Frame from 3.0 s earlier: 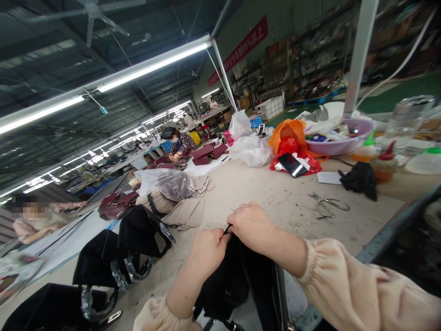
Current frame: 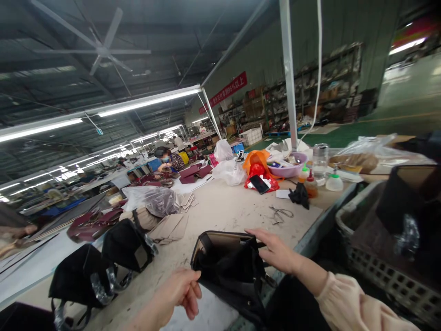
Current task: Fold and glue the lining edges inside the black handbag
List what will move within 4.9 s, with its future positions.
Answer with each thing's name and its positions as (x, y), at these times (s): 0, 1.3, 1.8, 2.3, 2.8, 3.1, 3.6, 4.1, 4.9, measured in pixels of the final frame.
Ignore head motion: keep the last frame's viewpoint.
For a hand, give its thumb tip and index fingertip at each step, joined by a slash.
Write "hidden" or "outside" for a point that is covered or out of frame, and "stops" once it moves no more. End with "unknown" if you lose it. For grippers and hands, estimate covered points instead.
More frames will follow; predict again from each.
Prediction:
black handbag with lining: (231, 271) (228, 262) (228, 264) (227, 267) (227, 265) (226, 266) (224, 268) stops
left hand: (201, 270)/(197, 301) (222, 238)/(223, 244) (222, 236)/(222, 241) (220, 237)/(221, 243) (220, 236)/(222, 243) (220, 237)/(221, 243) (217, 240)/(219, 244) (215, 239)/(216, 245) (213, 239)/(215, 245)
right hand: (264, 252)/(245, 232) (239, 237)/(235, 236) (239, 236)/(239, 240) (233, 243)/(233, 237) (232, 237)/(233, 240) (231, 237)/(233, 241) (232, 238)/(235, 244) (232, 239)/(235, 245) (223, 242)/(227, 245)

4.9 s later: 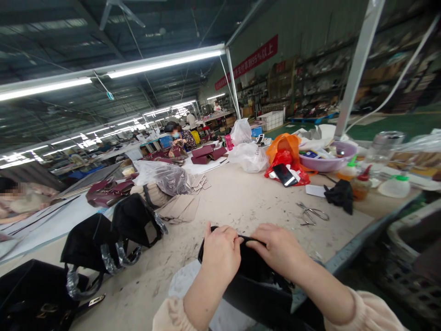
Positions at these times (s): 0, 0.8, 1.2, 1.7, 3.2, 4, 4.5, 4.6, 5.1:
black handbag with lining: (249, 280) (246, 277) (245, 276) (246, 280) (242, 277) (239, 273) stops
left hand: (238, 237)/(239, 245) (227, 232)/(225, 237) (227, 230)/(225, 235) (226, 230)/(223, 235) (222, 230)/(220, 235) (216, 229)/(214, 236) stops
right hand: (251, 243)/(254, 247) (252, 236)/(260, 244) (251, 236)/(261, 244) (254, 241)/(257, 242) (238, 236)/(241, 238) (233, 231)/(238, 235) (233, 232)/(238, 238) (233, 233)/(237, 238) (230, 235)/(235, 237)

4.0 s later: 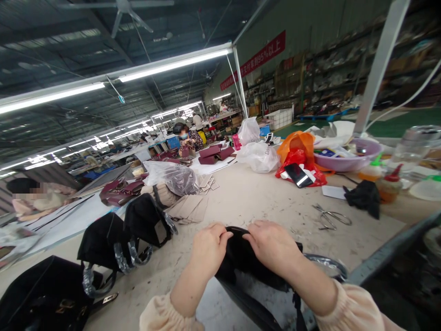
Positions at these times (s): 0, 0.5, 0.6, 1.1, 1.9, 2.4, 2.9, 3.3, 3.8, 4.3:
black handbag with lining: (256, 280) (257, 283) (257, 283) (256, 282) (255, 276) (256, 276) (256, 287) (254, 293) (252, 296) (247, 254)
left hand: (229, 232)/(227, 239) (229, 229)/(225, 237) (228, 229)/(225, 236) (227, 229)/(224, 236) (226, 229)/(224, 235) (226, 229)/(223, 236) (218, 236)/(215, 231) (195, 304)/(202, 293) (220, 289)/(203, 263) (216, 246)/(211, 218)
right hand: (248, 234)/(253, 239) (248, 236)/(253, 242) (247, 236)/(252, 242) (244, 239)/(250, 241) (239, 233)/(243, 238) (236, 231)/(239, 235) (235, 232)/(238, 236) (234, 233)/(237, 234) (234, 234)/(239, 233) (239, 214)/(244, 220)

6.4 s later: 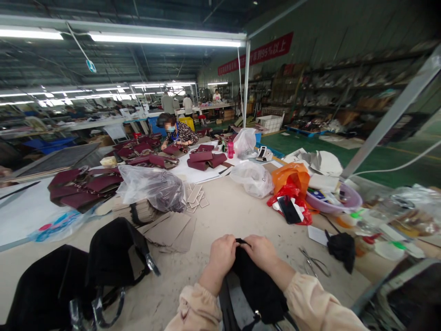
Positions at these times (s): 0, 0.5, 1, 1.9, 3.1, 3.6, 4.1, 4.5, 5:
left hand: (235, 243)/(234, 246) (234, 242)/(233, 245) (233, 241)/(232, 245) (232, 241)/(232, 245) (226, 251)/(226, 248) (228, 249)/(232, 250) (228, 250)/(231, 250) (229, 248)/(233, 250) (227, 245)/(230, 250)
right hand: (243, 244)/(244, 248) (241, 242)/(244, 248) (241, 241)/(243, 247) (242, 241)/(236, 239) (240, 243)/(235, 243) stops

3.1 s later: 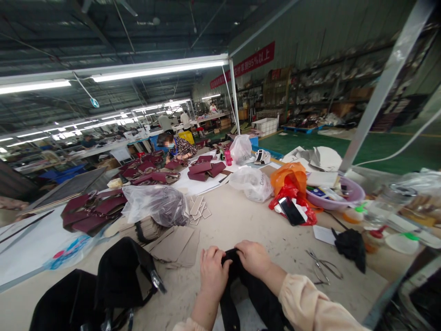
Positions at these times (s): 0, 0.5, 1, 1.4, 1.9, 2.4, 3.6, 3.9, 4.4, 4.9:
black handbag with lining: (248, 296) (249, 292) (248, 293) (249, 292) (250, 292) (249, 293) (250, 291) stops
left hand: (227, 260)/(227, 258) (228, 258)/(232, 259) (229, 259)/(231, 259) (229, 257)/(234, 259) (227, 254)/(231, 259) (227, 257)/(232, 260) (226, 253)/(229, 258) (226, 253)/(229, 257) stops

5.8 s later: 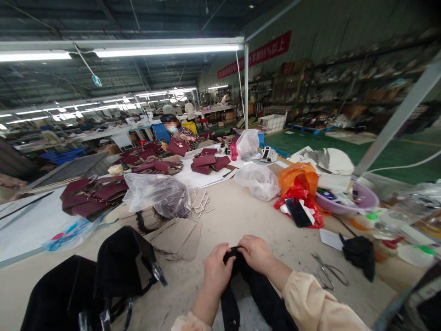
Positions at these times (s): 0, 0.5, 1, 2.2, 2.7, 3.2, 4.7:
black handbag with lining: (252, 292) (256, 296) (259, 294) (262, 293) stops
left hand: (230, 257)/(231, 252) (227, 265)/(232, 261) (230, 263)/(225, 252) (239, 254)/(241, 252) (236, 254)/(239, 255) stops

